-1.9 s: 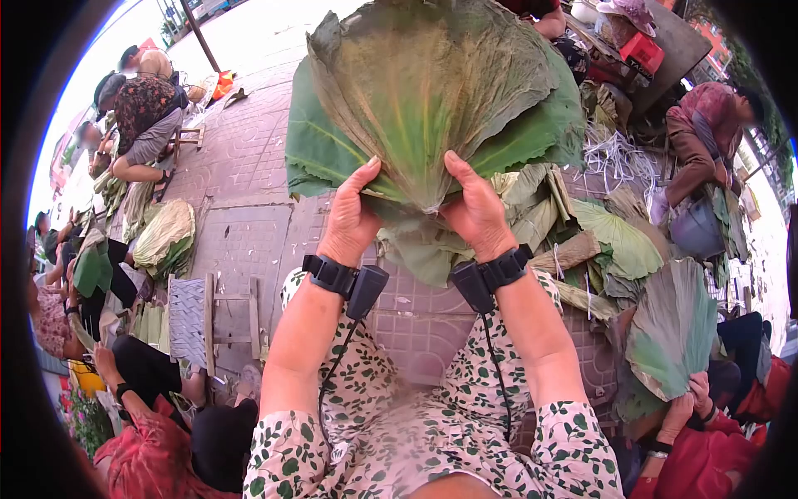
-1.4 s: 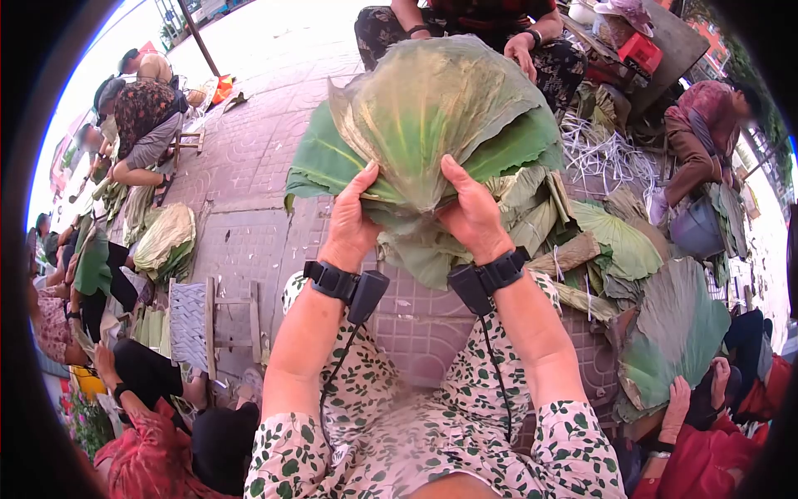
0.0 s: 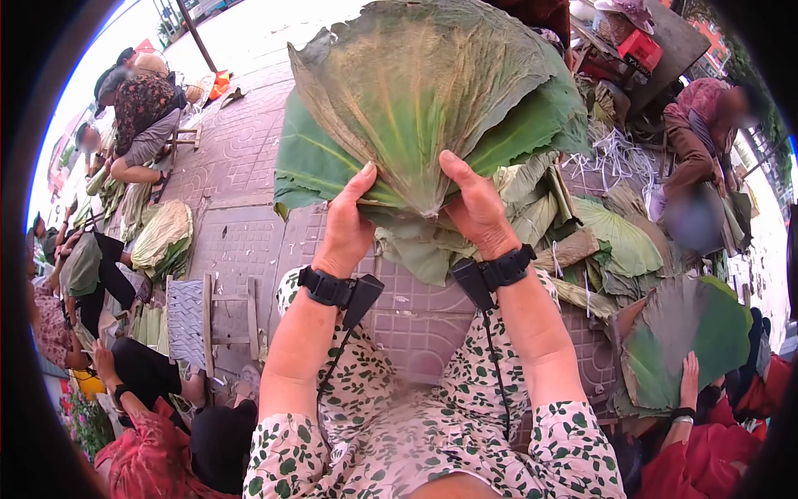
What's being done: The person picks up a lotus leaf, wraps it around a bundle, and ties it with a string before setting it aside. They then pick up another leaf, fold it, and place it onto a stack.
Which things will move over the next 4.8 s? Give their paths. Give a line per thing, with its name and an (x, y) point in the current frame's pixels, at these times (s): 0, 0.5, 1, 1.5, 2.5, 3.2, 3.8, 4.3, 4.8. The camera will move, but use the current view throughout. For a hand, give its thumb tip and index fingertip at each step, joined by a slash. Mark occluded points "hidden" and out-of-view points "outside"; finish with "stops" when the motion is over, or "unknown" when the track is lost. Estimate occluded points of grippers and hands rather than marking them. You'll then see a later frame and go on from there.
bunch of folded lotus leaves: (428, 112) (416, 113) (411, 117) (407, 118) (410, 111) (374, 135) (351, 146) (341, 157) (340, 161)
left hand: (365, 164)/(384, 155) (369, 174)/(386, 166) (373, 175)/(388, 165) (371, 172)/(385, 165) (364, 175)/(374, 162) (363, 173)/(382, 166) (338, 175)/(360, 167) stops
right hand: (444, 156)/(431, 139) (445, 154)/(431, 138) (441, 153)/(426, 142) (436, 156)/(426, 140) (433, 160)/(422, 144) (434, 156)/(413, 152) (404, 153)/(387, 149) (400, 155)/(385, 150) (399, 152)/(381, 151)

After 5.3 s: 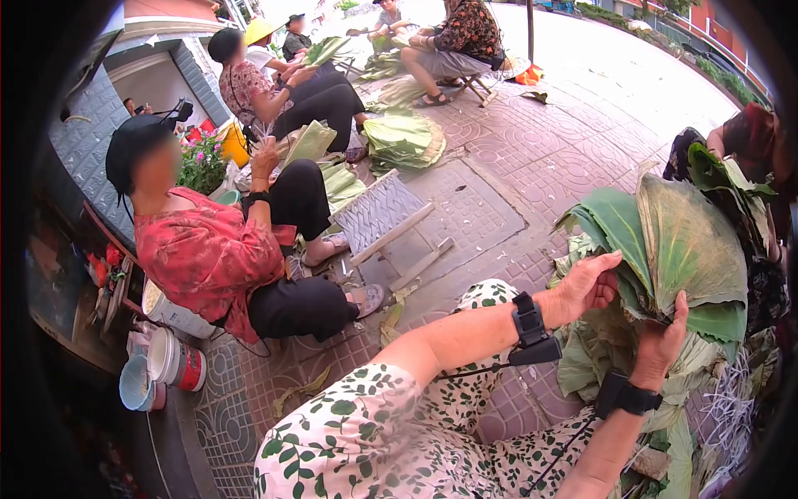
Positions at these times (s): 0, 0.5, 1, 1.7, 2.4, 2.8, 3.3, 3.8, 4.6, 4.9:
bunch of folded lotus leaves: (667, 249) (680, 258) (681, 257) (707, 275) hidden hidden (686, 289) (688, 297) (668, 304) (668, 304)
left hand: (617, 256)/(622, 270) (623, 267)/(619, 279) (627, 276)/(623, 281) (625, 292)/(629, 295) (629, 329)/(631, 331) (633, 348)/(633, 347) (632, 343)/(632, 343) (628, 365)/(629, 363) (640, 364)/(637, 365) (632, 367)/(630, 370)
right hand: (684, 295)/(673, 278) (690, 296)/(683, 280) (684, 292)/(680, 278) (705, 328)/(709, 311) unknown

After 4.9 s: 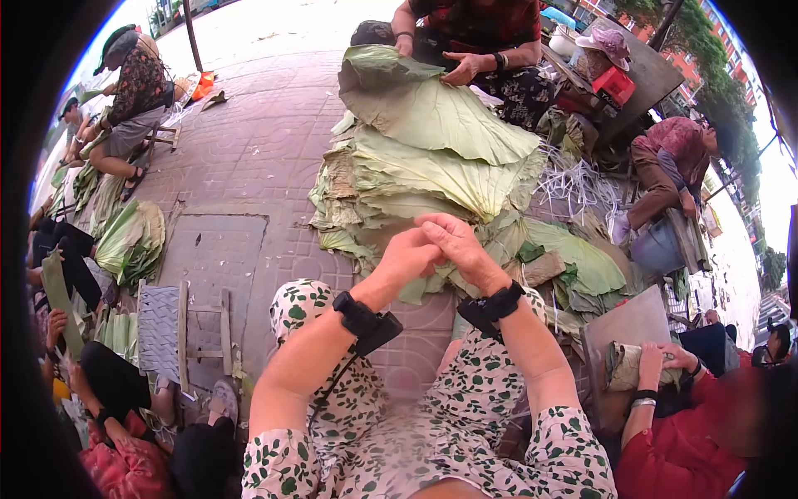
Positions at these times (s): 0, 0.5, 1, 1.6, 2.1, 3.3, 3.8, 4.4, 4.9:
left hand: (440, 247)/(441, 250) (438, 261)/(440, 254) (442, 262)/(443, 258) (421, 263)/(424, 255) (400, 261)/(406, 259) (403, 260)/(407, 254) (411, 250)/(413, 251) (412, 253)/(414, 249) (413, 259)/(415, 247)
right hand: (426, 225)/(417, 221) (424, 231)/(419, 227) (427, 234)/(423, 229) (404, 234)/(397, 233) (384, 234)/(378, 232) (385, 234)/(378, 230) (385, 223)/(377, 219) stops

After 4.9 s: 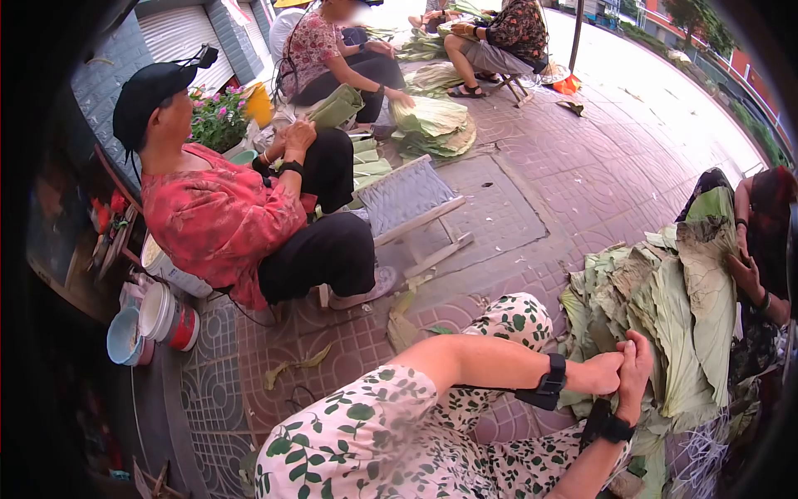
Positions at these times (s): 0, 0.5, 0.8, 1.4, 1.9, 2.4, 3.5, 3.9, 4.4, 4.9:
left hand: (617, 380)/(625, 375) (618, 381)/(625, 375) (617, 382)/(627, 374) (614, 388)/(622, 378) (615, 417)/(620, 407) (612, 438)/(617, 433) (615, 437)/(620, 433) (612, 420)/(616, 415) (597, 382)/(599, 373) (600, 383)/(603, 371)

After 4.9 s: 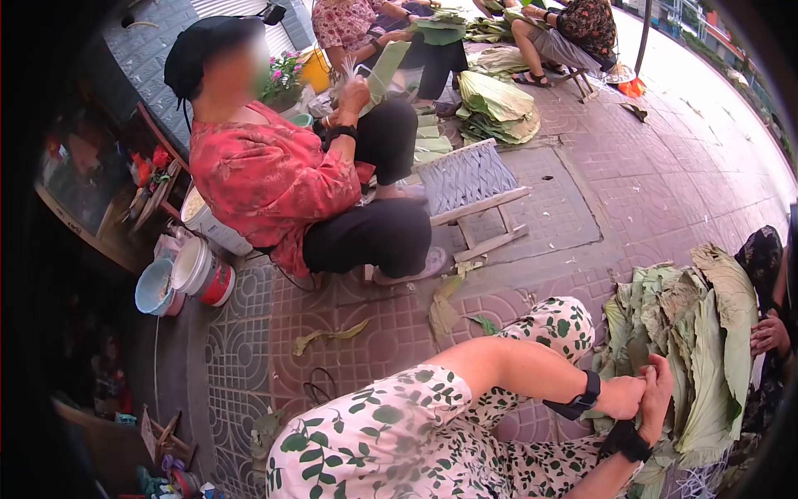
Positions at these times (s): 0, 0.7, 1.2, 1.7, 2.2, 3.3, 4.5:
left hand: (632, 405)/(637, 393) (638, 405)/(639, 397) (643, 410)/(639, 399) (631, 421)/(632, 408) (644, 416)/(642, 408) (638, 398)/(640, 391) (507, 367)/(512, 368)
right hand: (651, 368)/(651, 357) (654, 365)/(654, 352) (656, 366)/(656, 355) (648, 382)/(649, 373) (659, 367)/(659, 355) (646, 377)/(648, 369) (636, 379)/(640, 369)

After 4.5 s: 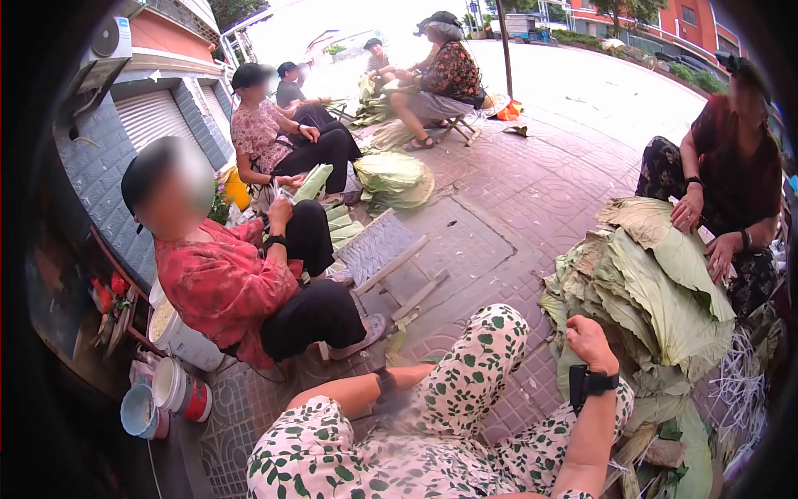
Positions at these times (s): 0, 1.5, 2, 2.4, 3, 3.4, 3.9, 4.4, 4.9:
left hand: (451, 373)/(461, 375) (464, 345)/(474, 352) (445, 370)/(457, 378) (454, 369)/(459, 358) (457, 373)/(460, 357) (457, 375)/(457, 363) (455, 375)/(455, 366) (522, 411)/(671, 432) (508, 340)/(655, 454)
right hand: (572, 332)/(572, 323) (572, 334)/(572, 325) (571, 335)/(573, 329) (568, 336)/(569, 329) (569, 337)/(569, 329) (569, 338)/(570, 331) (567, 338)/(568, 332) (589, 354)/(591, 345) (598, 358)/(600, 350)

